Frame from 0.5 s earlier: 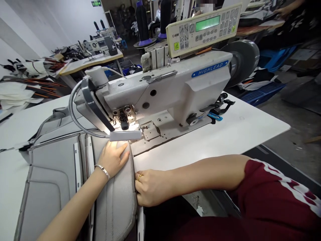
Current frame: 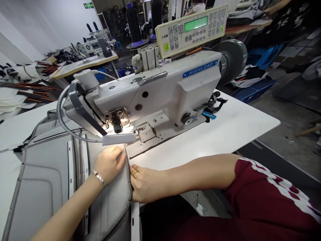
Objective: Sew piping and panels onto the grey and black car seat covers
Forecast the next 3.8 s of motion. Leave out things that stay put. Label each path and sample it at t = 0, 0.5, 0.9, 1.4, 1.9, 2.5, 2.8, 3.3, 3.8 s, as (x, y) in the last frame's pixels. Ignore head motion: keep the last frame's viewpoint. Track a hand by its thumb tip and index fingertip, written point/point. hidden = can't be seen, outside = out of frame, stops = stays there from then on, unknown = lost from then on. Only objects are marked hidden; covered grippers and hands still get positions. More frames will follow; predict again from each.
grey and black car seat cover: (73, 181) (72, 177) (72, 177) (76, 169) (77, 173) (72, 180) (42, 173) (60, 158) (61, 160)
long white plastic piping strip: (135, 218) (135, 216) (136, 216) (133, 206) (129, 204) (125, 234) (125, 234) (132, 222) hidden
left hand: (125, 156)/(125, 154) (124, 166)/(126, 158) (124, 180)/(128, 168) (123, 166)/(126, 159) (120, 155)/(125, 151) (69, 181)/(85, 162) (62, 164)/(79, 156) (97, 169)/(107, 160) (104, 160)/(119, 151)
right hand: (133, 192)/(137, 191) (132, 191)/(135, 190) (132, 188)/(135, 189) (129, 181)/(130, 179) (129, 183)/(126, 177) (117, 228)/(102, 215) (87, 216)/(89, 190) (128, 184)/(128, 185) unknown

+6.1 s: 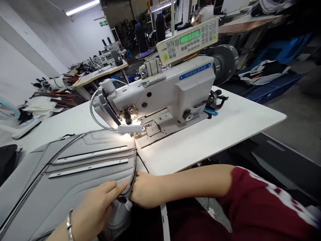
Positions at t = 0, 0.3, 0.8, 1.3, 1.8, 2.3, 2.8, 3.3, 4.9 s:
grey and black car seat cover: (73, 181) (74, 178) (86, 172) (90, 166) (90, 159) (89, 162) (90, 157) (85, 159) (66, 170)
long white plastic piping strip: (164, 214) (154, 196) (145, 196) (140, 189) (138, 181) (139, 187) (139, 182) (138, 187) (141, 200)
left hand: (107, 205)/(132, 185) (130, 163)/(128, 163) (132, 160)/(135, 149) (132, 151)/(135, 146) (132, 143)/(135, 138) (131, 160)/(135, 149) (134, 147)/(137, 143) (124, 158)/(133, 151) (101, 157)/(115, 153)
right hand: (133, 197)/(135, 193) (151, 175)/(149, 176) (143, 177)/(146, 179) (138, 169)/(140, 169) (136, 159)/(137, 161) (136, 167)/(140, 171) (138, 159)/(139, 160) (133, 173)/(130, 167) unknown

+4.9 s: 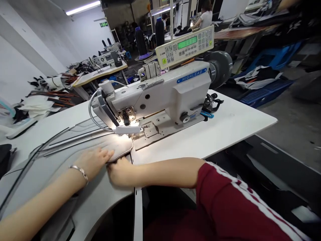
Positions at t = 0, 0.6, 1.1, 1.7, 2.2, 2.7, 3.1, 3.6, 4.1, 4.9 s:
grey and black car seat cover: (63, 171) (72, 166) (84, 155) (85, 155) (81, 166) (79, 172) (58, 208) (80, 215) (79, 204) (88, 193)
long white plastic piping strip: (138, 201) (137, 192) (137, 186) (133, 186) (138, 189) (133, 194) (138, 190) (138, 190) (145, 211) (137, 177)
left hand: (98, 158)/(113, 154) (116, 155)/(127, 148) (116, 149)/(127, 143) (125, 148)/(128, 148) (124, 149)/(127, 147) (129, 145)/(131, 143) (129, 146)/(131, 144) (127, 158)/(130, 151) (130, 161)/(132, 153) (130, 149)/(132, 147)

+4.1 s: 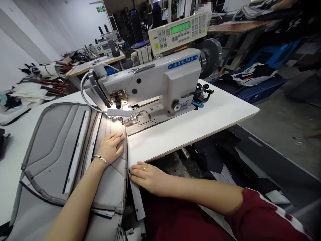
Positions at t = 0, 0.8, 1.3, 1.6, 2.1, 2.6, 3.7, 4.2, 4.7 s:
grey and black car seat cover: (73, 177) (81, 168) (85, 145) (82, 153) (86, 155) (90, 145) (90, 144) (94, 136) (92, 138)
long white plastic piping strip: (135, 189) (129, 161) (126, 153) hidden hidden hidden hidden hidden hidden
left hand: (122, 144)/(125, 138) (123, 134)/(125, 133) (122, 129)/(122, 132) (122, 127)/(123, 131) (122, 144)/(124, 138) (123, 136)/(124, 131) (123, 141)/(126, 139) (121, 132)/(126, 134) (125, 145)/(128, 138)
right hand: (139, 182)/(133, 181) (130, 175)/(134, 176) (129, 164)/(134, 165) (128, 166)/(126, 166) (129, 162)/(133, 165) (130, 153)/(135, 156) (134, 148)/(135, 150) (133, 142)/(132, 143) (130, 144)/(129, 144)

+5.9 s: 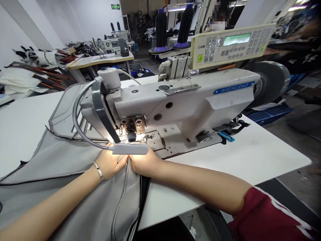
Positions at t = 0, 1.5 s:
grey and black car seat cover: (78, 171) (73, 199)
left hand: (127, 155)/(129, 154) (113, 156)/(115, 157)

